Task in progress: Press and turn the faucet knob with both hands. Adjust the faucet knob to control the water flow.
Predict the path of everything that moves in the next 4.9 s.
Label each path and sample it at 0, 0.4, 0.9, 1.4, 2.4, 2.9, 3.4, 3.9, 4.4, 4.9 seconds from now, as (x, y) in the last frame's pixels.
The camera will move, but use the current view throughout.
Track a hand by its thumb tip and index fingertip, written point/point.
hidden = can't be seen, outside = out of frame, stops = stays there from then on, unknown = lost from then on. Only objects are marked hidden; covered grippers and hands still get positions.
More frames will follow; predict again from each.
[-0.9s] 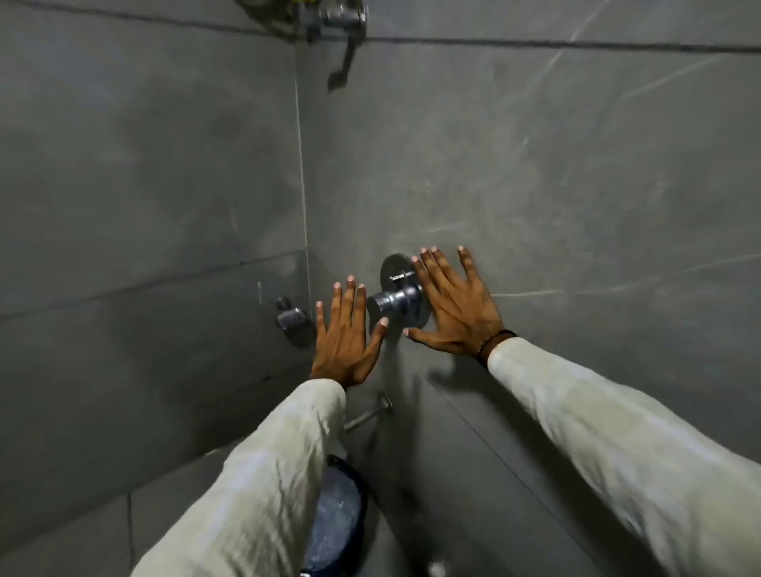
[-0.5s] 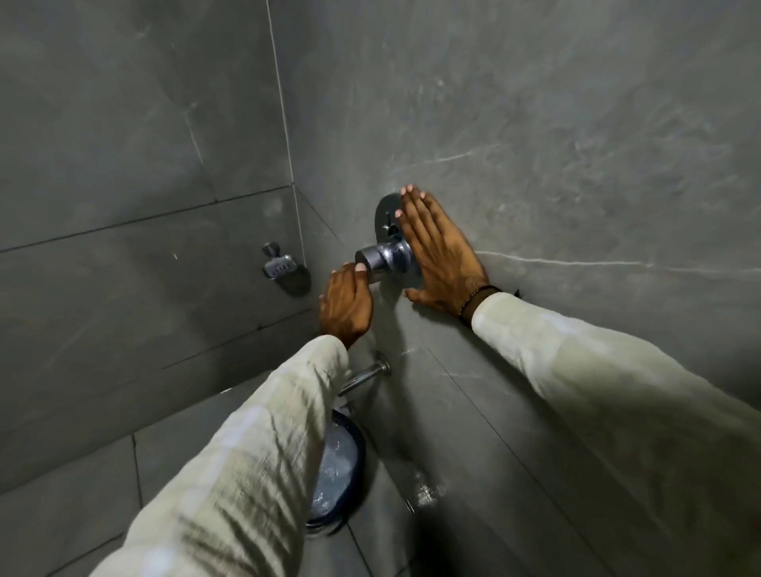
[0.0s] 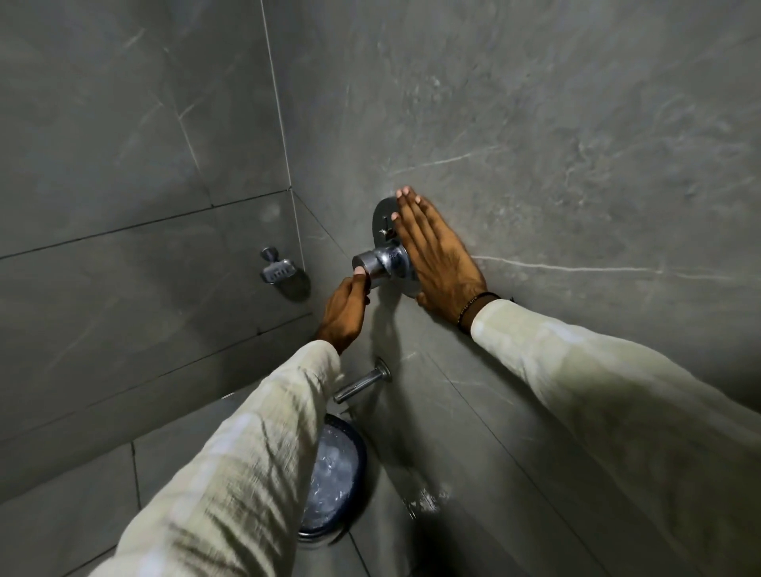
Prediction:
chrome faucet knob: (372, 264) (372, 265) (372, 265) (372, 264) (375, 262) (381, 260) (386, 259) stops
left hand: (359, 267)/(368, 286) (360, 265)/(372, 289) (363, 262)/(367, 299) (365, 261)/(365, 299) (368, 247)/(357, 259) (383, 243)/(379, 234) (389, 232)/(386, 227) (387, 236)/(383, 242) (389, 247)/(387, 232) (379, 272)/(383, 242)

